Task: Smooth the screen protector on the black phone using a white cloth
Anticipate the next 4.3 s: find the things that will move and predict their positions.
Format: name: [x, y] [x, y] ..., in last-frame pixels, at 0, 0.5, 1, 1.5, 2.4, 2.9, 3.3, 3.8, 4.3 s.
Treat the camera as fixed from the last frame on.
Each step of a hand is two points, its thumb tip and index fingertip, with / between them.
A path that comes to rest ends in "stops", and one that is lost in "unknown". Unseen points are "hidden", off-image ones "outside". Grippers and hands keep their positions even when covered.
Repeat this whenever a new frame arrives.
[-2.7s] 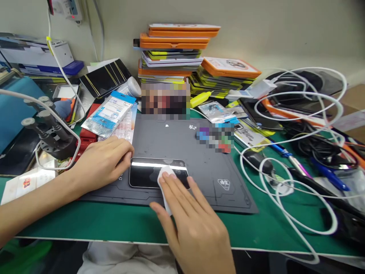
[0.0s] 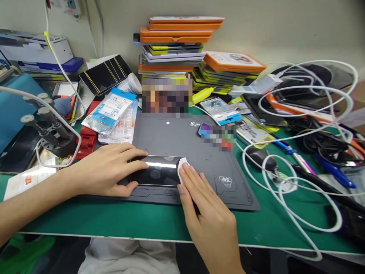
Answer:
left hand: [134, 179]/[146, 168] [135, 175]/[144, 167] [135, 175]/[145, 167] [136, 174]/[145, 167] [136, 174]/[145, 167] [139, 178]/[146, 168] [143, 183]/[148, 165] [144, 185]/[150, 160] [142, 186]/[150, 155]

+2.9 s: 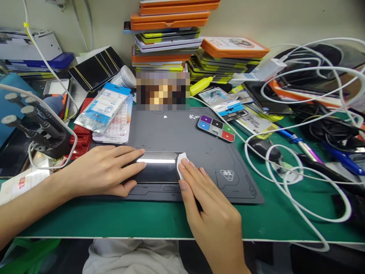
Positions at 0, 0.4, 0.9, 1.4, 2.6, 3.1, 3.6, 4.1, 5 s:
white cloth: [182, 162] [182, 162] [182, 162] [182, 162] [148, 160] [132, 158] [175, 163] [179, 171] [139, 172]
left hand: [135, 177]/[142, 166] [140, 181]/[145, 162] [141, 184]/[146, 157] [140, 184]/[146, 152] [126, 162]/[146, 148] [121, 158]/[141, 143] [121, 158]/[142, 145] [122, 157]/[142, 146] [120, 157]/[142, 142]
right hand: [181, 184]/[179, 163] [181, 184]/[179, 163] [180, 184]/[179, 164] [180, 183]/[180, 163] [139, 184]/[142, 167] [120, 186]/[125, 164] [175, 185]/[169, 167] [174, 196]/[174, 176] [136, 197]/[135, 176]

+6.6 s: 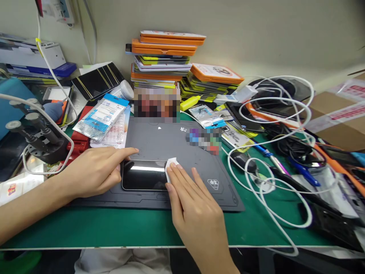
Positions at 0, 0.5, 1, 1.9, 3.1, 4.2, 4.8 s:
white cloth: [171, 166] [170, 182] [170, 181] [167, 177] [169, 167] [160, 166] [147, 180]
left hand: [115, 162]/[136, 152] [116, 162]/[136, 152] [116, 161]/[135, 153] [116, 162]/[135, 154] [117, 162]/[113, 171] stops
right hand: [168, 185]/[167, 167] [163, 203]/[165, 185] [168, 204]/[165, 185] [164, 200]/[162, 180] [161, 187]/[165, 166] [149, 193]/[154, 167] [122, 219]/[141, 181]

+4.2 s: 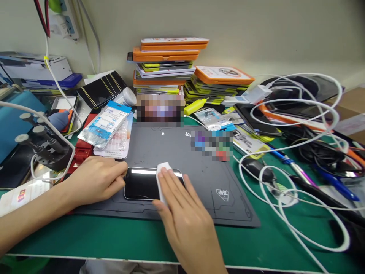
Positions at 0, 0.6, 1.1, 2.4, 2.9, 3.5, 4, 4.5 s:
white cloth: [163, 175] [150, 189] [135, 172] [133, 175] [174, 186] [170, 177] [172, 179] [171, 191]
left hand: [119, 172]/[117, 180] [119, 171]/[117, 180] [118, 169]/[115, 178] [118, 171]/[117, 180] [126, 176]/[133, 177] [128, 176]/[131, 178] [129, 176]/[132, 177] [128, 172]/[131, 174]
right hand: [152, 203]/[157, 175] [124, 229]/[143, 190] [112, 204]/[129, 172] [117, 205]/[127, 175] [156, 209]/[169, 181] [155, 200]/[166, 172] [155, 201]/[167, 174] [155, 218]/[167, 189]

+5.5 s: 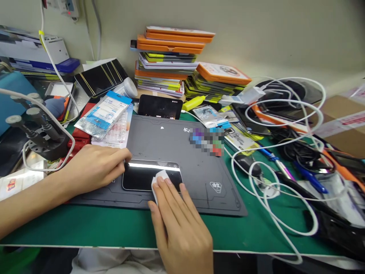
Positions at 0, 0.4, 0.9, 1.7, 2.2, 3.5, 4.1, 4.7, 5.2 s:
white cloth: [160, 181] [177, 182] [151, 167] [150, 178] [146, 158] [163, 180] [169, 179] [178, 187] [176, 173]
left hand: [122, 158]/[125, 162] [123, 158]/[131, 156] [124, 159]/[133, 156] [124, 160]/[129, 161] [119, 155]/[122, 159] [136, 192]/[144, 160] [134, 191]/[140, 167] [135, 188]/[142, 168] [131, 172]/[140, 166]
right hand: [151, 202]/[152, 184] [171, 201]/[174, 182] [132, 187]/[146, 163] [133, 210]/[146, 184] [137, 182]/[140, 160] [162, 202]/[159, 178] [171, 198]/[164, 180] [179, 198]/[175, 185] [165, 194]/[173, 169]

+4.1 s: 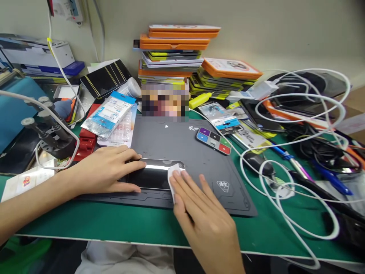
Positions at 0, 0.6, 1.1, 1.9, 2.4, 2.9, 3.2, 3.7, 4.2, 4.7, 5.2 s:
white cloth: [173, 177] [183, 185] [180, 172] [174, 185] [181, 191] [181, 191] [181, 191] [181, 191] [181, 191] [174, 176] [158, 170]
left hand: [139, 189]/[144, 165] [140, 186]/[146, 167] [136, 171]/[144, 165] [135, 171]/[144, 164] [134, 170]/[143, 164] [135, 170]/[144, 164] [134, 170]/[144, 164] [135, 170]/[143, 165] [135, 170]/[143, 165] [135, 171]/[144, 165] [126, 160]/[141, 159]
right hand: [176, 196]/[169, 178] [184, 196]/[180, 184] [170, 192]/[177, 168] [175, 176]/[171, 173] [191, 185]/[193, 186] [203, 192]/[228, 212] [201, 192]/[227, 218] [202, 191]/[235, 218] [207, 194]/[218, 211] [162, 195]/[166, 171] [137, 195]/[151, 165]

